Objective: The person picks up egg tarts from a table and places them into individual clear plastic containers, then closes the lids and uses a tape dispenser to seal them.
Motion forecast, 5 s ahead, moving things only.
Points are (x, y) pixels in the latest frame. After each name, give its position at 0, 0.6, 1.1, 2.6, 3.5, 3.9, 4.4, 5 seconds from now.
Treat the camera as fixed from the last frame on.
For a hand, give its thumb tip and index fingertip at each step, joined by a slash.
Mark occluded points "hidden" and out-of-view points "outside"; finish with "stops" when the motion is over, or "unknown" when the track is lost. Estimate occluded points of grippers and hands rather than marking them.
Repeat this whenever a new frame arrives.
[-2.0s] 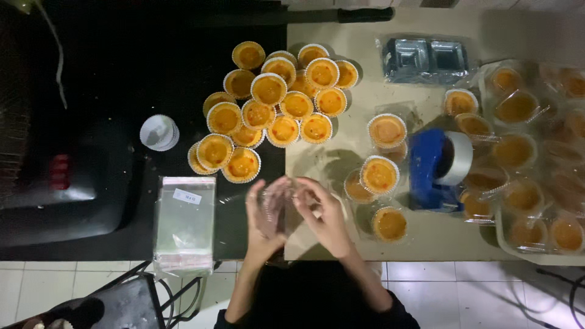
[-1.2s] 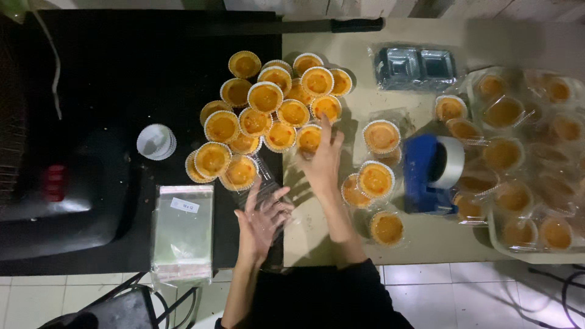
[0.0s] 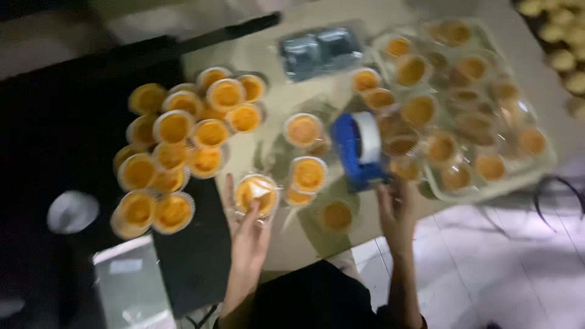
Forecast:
egg tart in paper cup: (256, 195) (261, 199) (254, 198) (215, 211) (222, 212) (223, 212) (229, 213) (245, 187)
clear plastic clamshell container: (256, 196) (260, 203) (254, 200) (216, 210) (221, 211) (222, 211) (229, 211) (246, 191)
left hand: (259, 209)/(229, 179) (268, 211)/(246, 180) (260, 199)/(235, 179) (219, 214)/(180, 204) (221, 214)/(187, 203) (216, 212)/(198, 203) (220, 216)/(202, 202) (233, 206)/(207, 190)
right hand: (383, 193)/(387, 183) (389, 189)/(387, 198) (377, 204)/(373, 206) (275, 218)/(270, 202) (255, 215)/(258, 216) (251, 217)/(253, 215) (256, 212)/(255, 206) (261, 202)/(258, 199)

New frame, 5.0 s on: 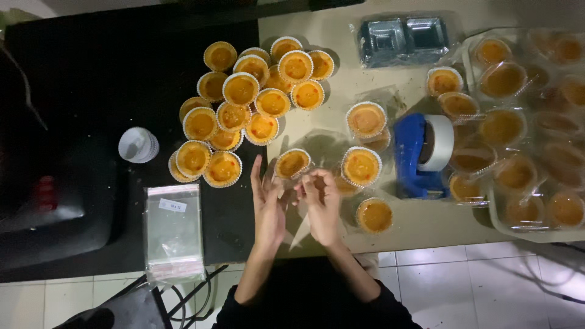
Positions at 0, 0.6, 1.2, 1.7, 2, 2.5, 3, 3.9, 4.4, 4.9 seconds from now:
egg tart in paper cup: (292, 164) (293, 157) (304, 159) stops
clear plastic clamshell container: (292, 168) (294, 156) (305, 157) stops
stack of clear plastic containers: (404, 40) (404, 40) (404, 40) (390, 41) (392, 53) (398, 54) (359, 101) (306, 203) (293, 217) (282, 269)
clear plastic wrapper bag: (404, 42) (404, 42) (404, 42) (386, 42) (388, 55) (395, 55) (357, 104) (297, 203) (283, 218) (237, 276)
left hand: (283, 180)/(259, 158) (288, 186)/(283, 159) (281, 184)/(275, 161) (276, 182)/(271, 167) (275, 183)/(273, 170) (276, 184)/(276, 176) (286, 203)/(261, 171) (238, 208)/(260, 211) (225, 212)/(241, 199) (211, 252)/(245, 274)
right hand: (306, 183)/(304, 179) (295, 228)/(293, 207) (414, 125)/(406, 106) (399, 85)/(386, 21) (397, 90)/(396, 34) (403, 85)/(393, 34) (371, 133)/(354, 79) (329, 219)/(356, 161) (338, 225)/(335, 183) (317, 236)/(302, 219)

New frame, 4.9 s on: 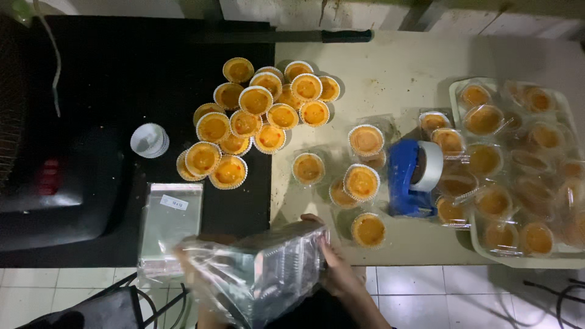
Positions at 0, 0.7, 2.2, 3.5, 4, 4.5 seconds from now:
stack of clear plastic containers: (279, 270) (320, 227) (293, 230) (159, 236) (165, 227) (169, 221)
clear plastic wrapper bag: (233, 274) (96, 214) (91, 203) stops
clear plastic clamshell container: hidden hidden hidden (315, 228) (306, 216) (305, 221)
left hand: (210, 247)/(240, 274) (87, 237)/(55, 256) (304, 273)/(285, 199) (128, 217)/(129, 206) (140, 218)/(133, 200) (276, 232)/(299, 224)
right hand: (317, 238)/(302, 223) (362, 220)/(358, 206) (309, 266)/(312, 259) (343, 227)/(344, 215) (324, 236)/(325, 237) (313, 250)/(316, 247)

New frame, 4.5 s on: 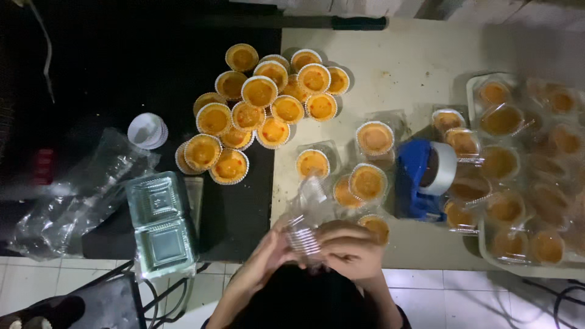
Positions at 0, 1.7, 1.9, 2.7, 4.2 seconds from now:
clear plastic clamshell container: (306, 224) (283, 239) (284, 238) (281, 256) (232, 212)
clear plastic clamshell container: hidden (453, 236) (472, 215) (300, 229) (286, 231)
clear plastic clamshell container: hidden (369, 200) (376, 182) (319, 176) (323, 157)
left hand: (275, 234)/(300, 224) (263, 253)/(293, 203) (260, 247)/(296, 206) (275, 229)/(304, 220) (251, 207)/(239, 196)
right hand: (314, 256)/(317, 253) (472, 236)/(457, 233) (460, 228)/(461, 214) (310, 250)/(318, 253) (321, 195)/(318, 181)

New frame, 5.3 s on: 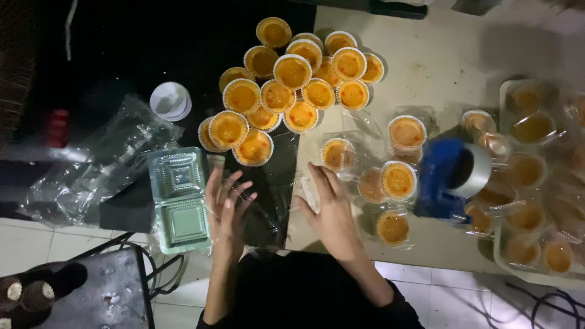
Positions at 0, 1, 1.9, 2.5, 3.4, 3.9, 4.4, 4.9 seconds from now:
egg tart in paper cup: (228, 129) (221, 129) (339, 192) (403, 220) (362, 190) (361, 187) (341, 191) (315, 195)
clear plastic clamshell container: (236, 194) (239, 198) (308, 149) (405, 212) (362, 191) (362, 187) (341, 189) (317, 194)
left hand: (230, 205)/(218, 173) (214, 208)/(225, 181) (269, 161)/(269, 124) (397, 218)/(393, 172) (368, 188)/(372, 176) (369, 193)/(354, 165) (357, 193)/(335, 161) (329, 201)/(309, 170)
right hand: (300, 199)/(310, 166) (221, 150)/(204, 124) (324, 233)/(364, 177) (403, 253)/(436, 202) (459, 221)/(452, 225) (426, 231)/(421, 237) (396, 221)/(395, 217) (364, 208)/(364, 196)

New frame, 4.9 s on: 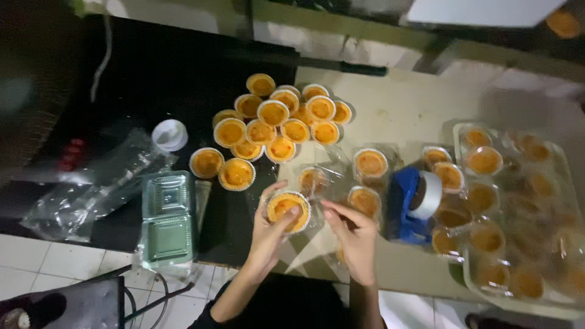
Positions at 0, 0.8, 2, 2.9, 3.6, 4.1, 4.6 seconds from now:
egg tart in paper cup: (288, 211) (283, 198) (317, 204) (461, 137) (413, 144) stops
egg tart in paper cup: (272, 113) (272, 113) (272, 113) (272, 113) (272, 113) (273, 114) (247, 123)
clear plastic clamshell container: (290, 210) (285, 198) (319, 204) (464, 137) (413, 143) stops
clear plastic clamshell container: hidden hidden (266, 211) (261, 196) (185, 171) (206, 175) (207, 188)
left hand: (298, 214)/(284, 190) (294, 201)/(276, 174) (146, 269)/(134, 281) (272, 233)/(273, 226) (198, 208)/(203, 207) (209, 207)/(213, 208) (225, 209)/(224, 208)
right hand: (326, 217)/(326, 208) (320, 195)/(329, 179) (344, 211)/(351, 200) (501, 131)/(504, 121) (419, 132)/(420, 126) (281, 134)/(257, 102) (255, 154)/(220, 104)

